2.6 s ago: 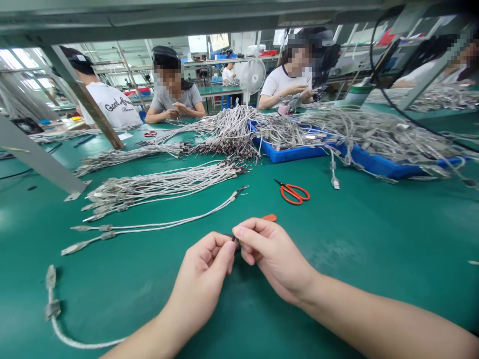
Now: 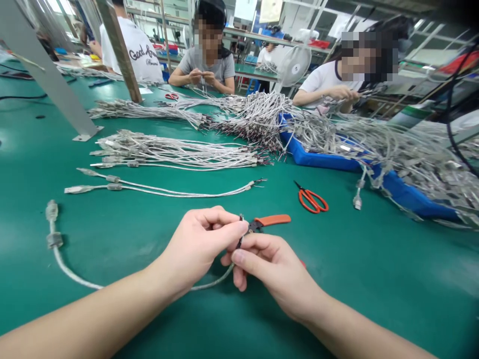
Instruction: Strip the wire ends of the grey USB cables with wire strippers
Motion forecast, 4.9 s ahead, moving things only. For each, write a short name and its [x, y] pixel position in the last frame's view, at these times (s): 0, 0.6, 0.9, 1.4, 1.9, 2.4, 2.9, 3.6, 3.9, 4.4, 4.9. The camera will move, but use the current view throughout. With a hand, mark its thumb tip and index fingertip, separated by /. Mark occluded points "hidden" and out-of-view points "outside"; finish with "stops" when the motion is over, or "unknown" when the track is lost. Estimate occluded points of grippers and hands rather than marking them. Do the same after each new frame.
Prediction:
grey USB cable: [101, 287] [125, 264] [128, 263] [130, 268] [126, 266] [140, 263] [133, 264] [137, 263] [136, 262] [126, 279] [107, 293]
left hand: [248, 222]/[242, 240] [254, 224]/[254, 251] [259, 230]/[253, 256] [254, 232]/[255, 248] [251, 232]/[255, 244] [257, 231]/[244, 255] [259, 228]/[247, 252] [257, 231]/[246, 253] [258, 231]/[244, 254] [260, 235]/[266, 241] [255, 224]/[250, 231]
right hand: [231, 250]/[227, 261] [259, 222]/[248, 231] [263, 216]/[257, 218] [275, 209]/[265, 212] [274, 215]/[267, 220] [280, 215]/[279, 229] [274, 211]/[270, 223] [279, 210]/[275, 224] [286, 205]/[281, 216] [274, 210]/[273, 222] [262, 218]/[260, 229]

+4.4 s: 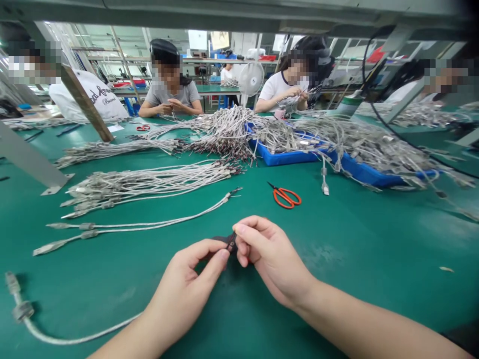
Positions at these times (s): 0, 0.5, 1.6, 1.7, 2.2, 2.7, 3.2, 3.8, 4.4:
grey USB cable: [90, 337] [69, 358] outside [70, 358] [71, 357] [71, 358] [70, 357] outside [69, 356]
left hand: [230, 249]/[239, 253] [224, 240]/[224, 247] [223, 242]/[221, 248] [223, 243]/[222, 248] [221, 240]/[220, 249] [221, 239]/[219, 249] [223, 242]/[221, 256] [225, 243]/[232, 253] [221, 238]/[222, 247]
right hand: [236, 223]/[239, 233] [227, 233]/[229, 244] [229, 228]/[235, 243] [230, 227]/[235, 242] [230, 227]/[229, 239] [224, 239]/[222, 242] [222, 236]/[223, 243] [223, 236]/[223, 243] [225, 234]/[225, 244]

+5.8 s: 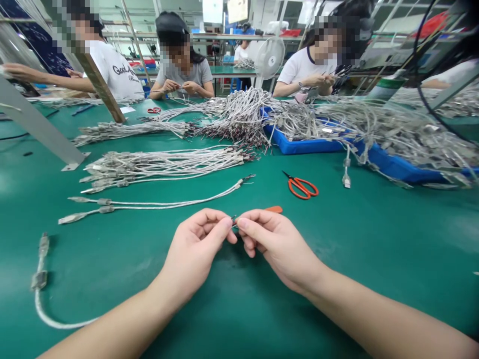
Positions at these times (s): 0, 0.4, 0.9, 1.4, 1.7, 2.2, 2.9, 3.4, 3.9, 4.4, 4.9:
grey USB cable: [86, 323] [55, 338] [20, 353] [24, 344] [45, 327] stops
red-handled wire strippers: [258, 221] [258, 221] [254, 231] [225, 215] [230, 221] [228, 226] stops
left hand: [234, 219]/[233, 228] [233, 218]/[230, 229] [215, 204]/[215, 216] [196, 191]/[201, 198] [203, 194]/[206, 202] [205, 197]/[206, 206] stops
right hand: [238, 218]/[238, 228] [239, 212]/[238, 212] [261, 240]/[251, 214] [232, 207]/[221, 223] [237, 215]/[225, 226] [232, 221]/[222, 229] [231, 224]/[221, 229] [231, 225]/[222, 227] [232, 226]/[223, 232] [226, 229]/[226, 232] [227, 229]/[227, 228]

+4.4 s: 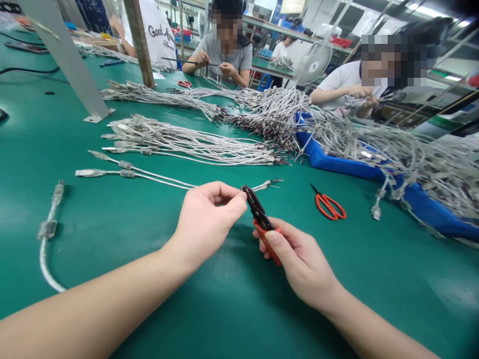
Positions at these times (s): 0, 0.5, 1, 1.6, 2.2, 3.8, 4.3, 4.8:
grey USB cable: [64, 290] [63, 290] [61, 290] [57, 293] [57, 294] hidden hidden [219, 266]
red-handled wire strippers: [264, 225] [265, 225] [264, 225] [265, 226] [265, 226] [276, 223] [285, 228] [295, 233]
right hand: [266, 230]/[254, 232] [265, 230]/[256, 227] [268, 227]/[256, 229] [268, 226]/[259, 238] [268, 227]/[260, 238] [259, 246]/[280, 245] unknown

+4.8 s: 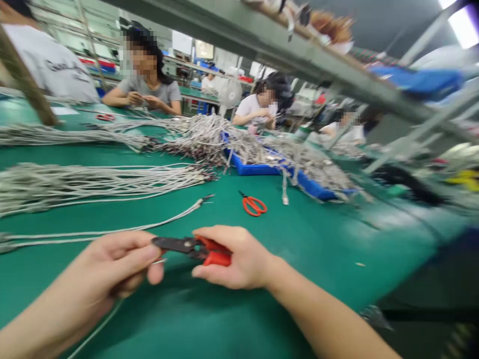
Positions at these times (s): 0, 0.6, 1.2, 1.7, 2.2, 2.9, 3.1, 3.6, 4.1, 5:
grey USB cable: [94, 332] outside outside hidden hidden hidden hidden hidden hidden hidden
red-handled wire strippers: [199, 250] [203, 268] [202, 266] [198, 246] [206, 235] [195, 280] [199, 267] [213, 236] [219, 237] [212, 260]
left hand: [164, 253]/[158, 271] [161, 275]/[157, 296] [157, 272]/[158, 286] [163, 233]/[157, 243] [167, 233]/[168, 241] [185, 255]/[187, 258] [185, 256]/[188, 256] [190, 263]/[192, 263] [194, 267]/[192, 283] [190, 264]/[191, 280]
right hand: [192, 282]/[191, 240] [199, 290]/[193, 235] [199, 287]/[193, 234] [190, 262]/[187, 227] [199, 242]/[196, 227] [189, 304]/[185, 267] [190, 278]/[191, 250] [191, 258]/[194, 236] [199, 252]/[197, 231] [200, 274]/[188, 244]

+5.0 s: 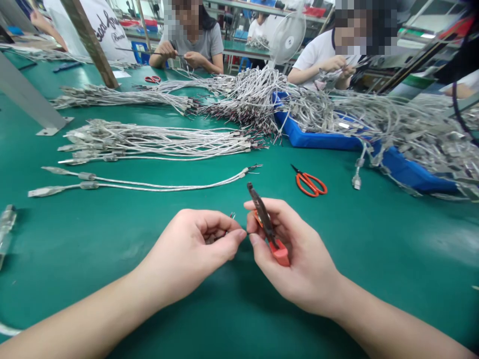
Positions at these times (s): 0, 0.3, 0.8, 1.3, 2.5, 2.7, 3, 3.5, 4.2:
grey USB cable: [16, 333] [15, 335] [228, 220] [25, 330] [44, 318] [50, 319] [66, 310] [82, 297] [87, 295]
red-handled wire strippers: [270, 233] [266, 231] [277, 212] [277, 207] [255, 241] stops
left hand: [246, 232]/[245, 247] [245, 233]/[242, 249] [240, 223]/[236, 244] [238, 215]/[239, 208] [236, 205]/[230, 207] [246, 216]/[231, 215] [259, 232]/[247, 230] [260, 234]/[253, 247] [257, 232]/[259, 249]
right hand: [253, 244]/[245, 211] [259, 237]/[250, 205] [256, 223]/[252, 199] [255, 215]/[252, 196] [246, 222]/[233, 214] [249, 216]/[237, 219] [251, 217]/[253, 237] [252, 214]/[253, 242] [272, 201]/[255, 213]

